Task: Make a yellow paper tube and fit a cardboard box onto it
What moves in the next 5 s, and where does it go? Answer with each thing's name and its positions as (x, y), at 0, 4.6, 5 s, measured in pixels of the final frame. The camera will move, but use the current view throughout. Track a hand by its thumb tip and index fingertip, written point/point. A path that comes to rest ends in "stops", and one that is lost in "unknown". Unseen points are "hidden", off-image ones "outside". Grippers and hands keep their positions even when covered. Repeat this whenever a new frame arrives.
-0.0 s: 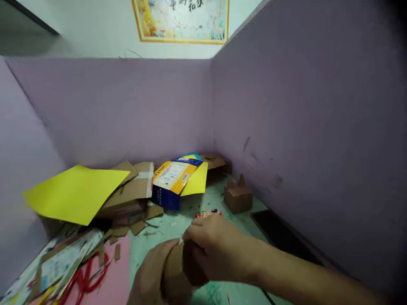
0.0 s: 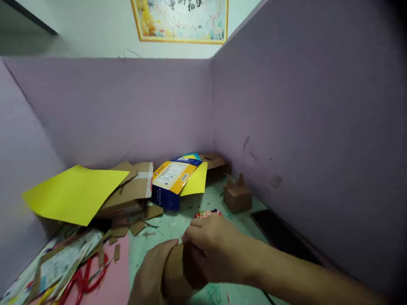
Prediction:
long brown cardboard tube: (181, 272) (166, 264) (179, 258)

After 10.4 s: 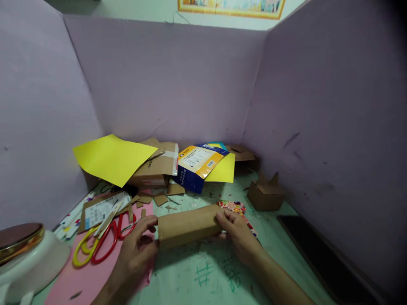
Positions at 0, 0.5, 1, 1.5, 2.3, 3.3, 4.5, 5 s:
long brown cardboard tube: (189, 225) (189, 218) (188, 231) (188, 233) (188, 233) (189, 234) (204, 230) (186, 224)
left hand: (160, 234)/(160, 222) (168, 232)/(160, 248) (174, 243)/(165, 272) (175, 242)/(169, 274) (175, 245)/(160, 275) (183, 243)/(177, 262) (185, 250)/(192, 210) (170, 241)/(185, 214)
right hand: (214, 211)/(212, 218) (209, 225)/(206, 214) (203, 245)/(202, 227) (202, 245)/(202, 229) (202, 243)/(204, 227) (200, 247)/(201, 233) unknown

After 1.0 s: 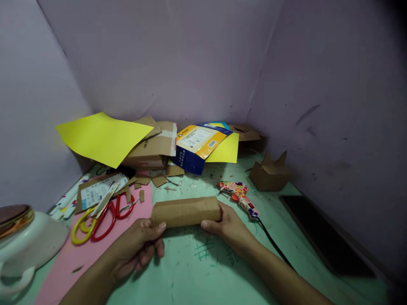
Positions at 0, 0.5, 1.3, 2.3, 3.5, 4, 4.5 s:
long brown cardboard tube: (186, 212) (186, 214) (187, 214) (188, 215) (203, 211) (185, 205) (185, 205)
left hand: (172, 223)/(163, 251) (174, 222)/(168, 252) (173, 225)/(159, 253) (181, 224)/(176, 240) (184, 230)/(191, 191) (168, 221)/(183, 195) (153, 213)/(146, 214)

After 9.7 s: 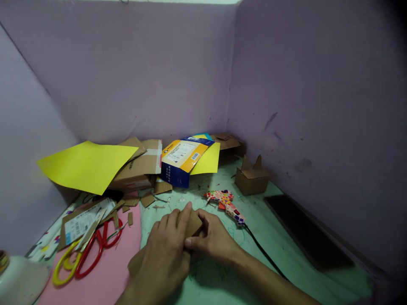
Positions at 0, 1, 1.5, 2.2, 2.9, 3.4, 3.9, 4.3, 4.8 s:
long brown cardboard tube: (167, 243) (164, 240) (163, 236) (177, 214) (171, 225) stops
left hand: (177, 247)/(189, 205) (180, 234)/(186, 202) (181, 233)/(187, 201) (139, 219)/(139, 220) (146, 240)/(140, 246) (143, 229)/(143, 238) (146, 228)/(144, 242) (146, 227)/(143, 242) unknown
right hand: (186, 247)/(189, 226) (186, 230)/(190, 215) (192, 222)/(192, 214) (202, 202)/(206, 203) (191, 226)/(195, 217) (198, 211)/(196, 213) (192, 212)/(195, 217) (192, 209)/(195, 218) (195, 209)/(196, 219)

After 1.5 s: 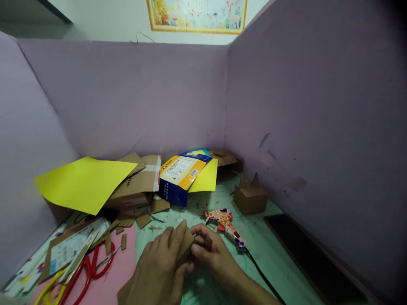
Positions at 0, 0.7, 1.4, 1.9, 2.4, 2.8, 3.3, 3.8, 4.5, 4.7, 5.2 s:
long brown cardboard tube: (159, 264) (174, 237) (167, 250) (168, 250) (167, 251) (167, 249) (168, 249) (168, 249) (170, 253) (169, 253) (173, 251)
left hand: (178, 260)/(185, 222) (134, 243)/(134, 244) (139, 269)/(133, 276) (138, 255)/(137, 266) (141, 253)/(137, 271) (141, 252)/(136, 271) unknown
right hand: (190, 248)/(190, 237) (201, 224)/(204, 224) (189, 251)/(193, 241) (196, 233)/(194, 236) (190, 235)/(194, 240) (191, 232)/(193, 241) (194, 231)/(195, 243) (195, 231)/(195, 242) (187, 240)/(190, 245) (185, 247)/(187, 248) (181, 255)/(187, 249)

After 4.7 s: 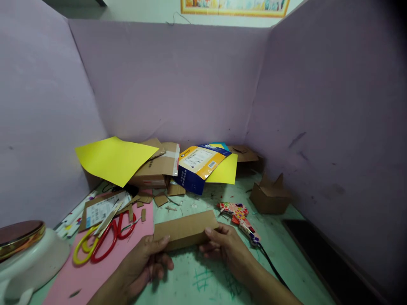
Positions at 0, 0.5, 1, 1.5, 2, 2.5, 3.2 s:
long brown cardboard tube: (186, 230) (188, 230) (189, 231) (190, 232) (185, 233) (189, 245) (187, 246)
left hand: (175, 236)/(176, 236) (180, 240)/(180, 237) (177, 241)/(177, 237) (181, 244)/(178, 239) (168, 238)/(165, 244) (172, 245)/(171, 254) (171, 235)/(165, 253)
right hand: (202, 228)/(202, 230) (197, 234)/(201, 232) (198, 237)/(201, 232) (199, 236)/(202, 231) (218, 225)/(225, 211) (191, 245)/(188, 226) (193, 243)/(186, 227)

